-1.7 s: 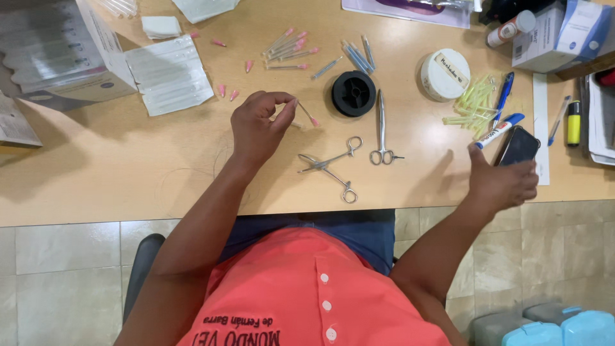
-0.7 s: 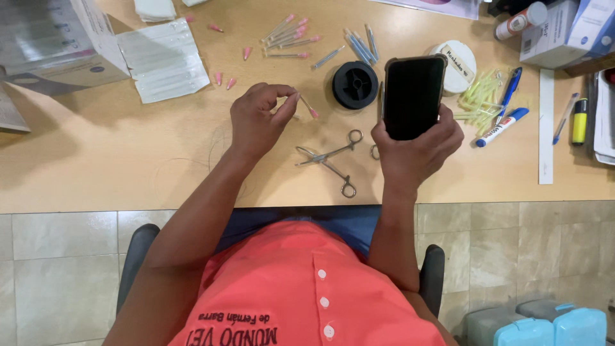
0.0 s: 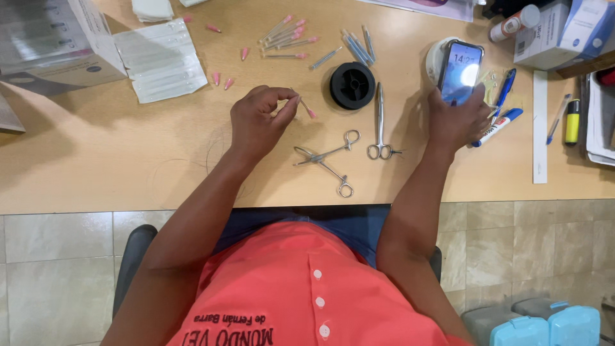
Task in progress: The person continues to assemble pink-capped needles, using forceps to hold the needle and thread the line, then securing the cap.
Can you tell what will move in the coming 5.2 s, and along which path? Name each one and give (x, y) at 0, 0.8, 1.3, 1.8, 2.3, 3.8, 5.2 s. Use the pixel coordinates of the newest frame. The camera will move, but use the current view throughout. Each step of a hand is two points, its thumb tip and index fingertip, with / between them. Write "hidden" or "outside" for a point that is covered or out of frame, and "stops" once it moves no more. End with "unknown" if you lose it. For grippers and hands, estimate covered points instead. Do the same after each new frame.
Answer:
needle with pink hub: (307, 108) (303, 106) (305, 108) (313, 91) (306, 89) (280, 81) (301, 107)
thin nylon thread: (196, 162) (192, 164) (193, 164) (194, 163) (192, 162) (181, 157) (185, 157)
left hand: (299, 98)/(294, 98) (301, 102)/(296, 101) (296, 97)/(291, 97) (297, 99)/(291, 97) (303, 98)/(304, 98) (286, 86)/(287, 92) (300, 105)/(304, 107)
right hand: (435, 95)/(480, 86) (291, 159)/(295, 165) (316, 119)/(317, 114) (324, 110)/(323, 101) (307, 107)/(317, 104) (354, 95)/(352, 91) (317, 102)/(320, 117)

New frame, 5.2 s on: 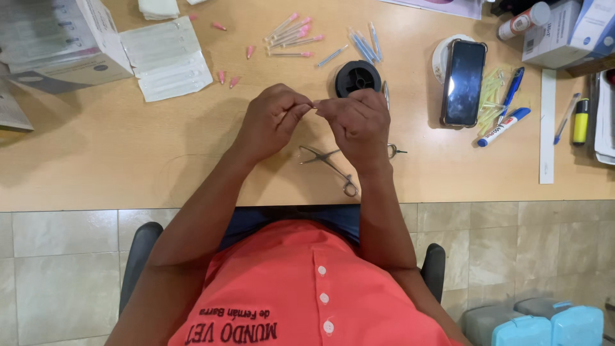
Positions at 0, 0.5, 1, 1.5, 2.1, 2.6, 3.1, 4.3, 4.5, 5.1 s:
needle with pink hub: (308, 105) (304, 96) (304, 100) (307, 103) (309, 104) (306, 103) (308, 105) (298, 92) (294, 88) (313, 85)
thin nylon thread: (192, 155) (194, 158) (191, 161) (191, 163) (190, 162) (189, 162) (190, 162) (183, 165) stops
left hand: (307, 103)/(311, 104) (289, 86)/(295, 84) (287, 88)/(289, 89) (288, 94)/(294, 91) (286, 93)/(292, 89) (283, 93)/(290, 89) (285, 94)/(291, 90) (276, 82)/(284, 75) (276, 77)/(283, 66) (307, 75)/(303, 67)
right hand: (325, 100)/(327, 115) (331, 104)/(338, 98) (345, 112)/(344, 116) (339, 119)/(344, 123) (339, 120)/(342, 125) (340, 121)/(341, 125) (336, 120)/(339, 123) (323, 116)/(332, 109) (323, 113)/(337, 107) (333, 108)/(345, 103)

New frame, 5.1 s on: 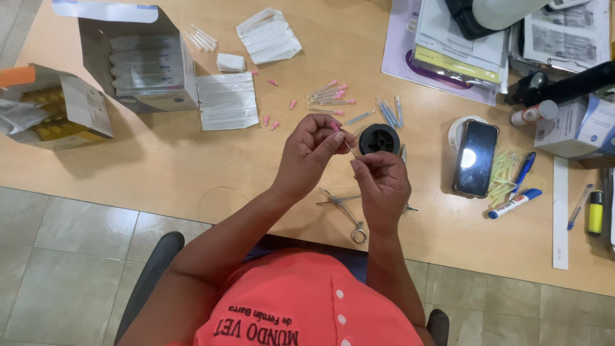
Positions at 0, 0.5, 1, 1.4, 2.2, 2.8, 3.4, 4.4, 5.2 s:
needle with pink hub: (344, 140) (350, 150) (346, 161) (343, 154) (351, 163) (349, 165) (349, 165) (349, 164) (305, 106)
thin nylon thread: (221, 187) (225, 187) (232, 188) hidden hidden hidden hidden hidden (336, 158)
left hand: (341, 132)/(338, 125) (348, 142)/(351, 126) (348, 155)/(352, 142) (344, 149)/(346, 137) (354, 154)/(357, 141) (351, 156)/(356, 144) (351, 156)/(357, 144) (351, 154)/(356, 142) (301, 100)/(300, 88)
right hand: (357, 162)/(369, 159) (352, 177)/(372, 166) (374, 130)/(377, 130) (520, 129)/(527, 134) (356, 133)/(358, 128) (364, 133)/(369, 117) (379, 119)/(378, 118) (357, 130)/(358, 130) (375, 192)/(371, 187)

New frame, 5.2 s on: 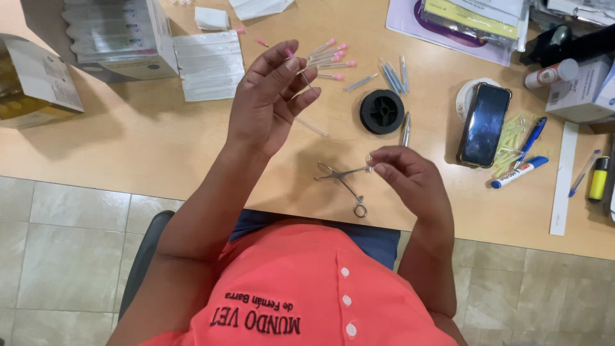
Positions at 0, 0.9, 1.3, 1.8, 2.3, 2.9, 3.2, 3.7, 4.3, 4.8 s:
needle with pink hub: (300, 70) (354, 148) (349, 137) (344, 83) (360, 83) (357, 86) (356, 78) (349, 78) (338, 86) (338, 82)
thin nylon thread: (336, 130) hidden hidden (364, 131) (319, 57) (373, 42) (373, 41) (370, 46) hidden hidden
left hand: (295, 63)/(294, 48) (355, 139)/(359, 126) (347, 124)/(348, 109) (336, 70)/(334, 56) (352, 76)/(349, 61) (343, 85)/(343, 78) (332, 72)/(335, 67) (322, 74)/(324, 67) (310, 83)/(313, 76) (310, 80)/(312, 73)
right hand: (377, 165)/(373, 159) (356, 112)/(354, 110) (371, 109)/(367, 97) (379, 168)/(377, 161) (356, 93)/(374, 75) (358, 89)/(368, 84) (382, 145)/(387, 137) (354, 202)/(359, 175) (356, 201)/(356, 176) (346, 195)/(347, 174)

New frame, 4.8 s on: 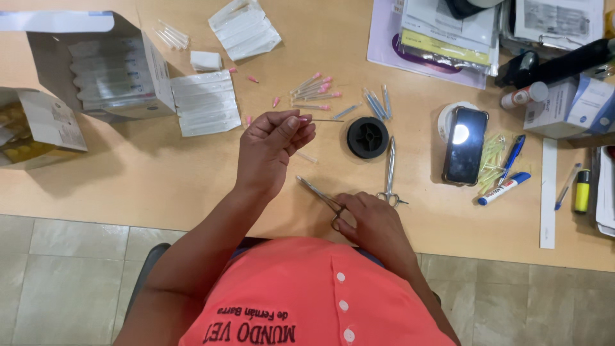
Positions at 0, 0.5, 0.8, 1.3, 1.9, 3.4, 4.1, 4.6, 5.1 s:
needle with pink hub: (321, 120) (319, 118) (320, 116) (332, 125) (333, 125) (340, 130) stops
curved steel forceps: (326, 199) (321, 197) (345, 183) (325, 156) (327, 154) stops
thin nylon thread: hidden hidden hidden hidden (252, 142) (265, 95) stops
left hand: (295, 119)/(297, 113) (293, 117)/(296, 112) (294, 118)/(298, 112) (310, 125)/(311, 122) (313, 127)/(314, 122) (326, 130)/(329, 128) (324, 130)/(327, 128) (324, 130)/(328, 129) (319, 127)/(330, 130)
right hand: (336, 221)/(337, 200) (342, 216)/(342, 202) (328, 214)/(343, 204) (313, 191)/(311, 181) (313, 184)/(315, 182) (315, 185)/(318, 189) stops

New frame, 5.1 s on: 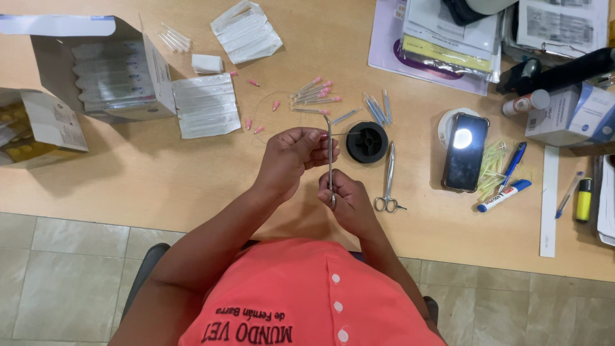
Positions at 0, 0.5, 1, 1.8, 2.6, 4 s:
curved steel forceps: (331, 161) (330, 162) (330, 166) (332, 174) (336, 168) (333, 168)
left hand: (318, 131)/(329, 135) (317, 133)/(327, 136) (318, 132)/(326, 134) (316, 132)/(324, 133) (327, 140)/(335, 143) (323, 141)/(329, 147)
right hand: (316, 189)/(321, 193) (317, 190)/(321, 193) (314, 194)/(322, 191) (316, 204)/(321, 206) (324, 199)/(324, 199) (315, 194)/(319, 198)

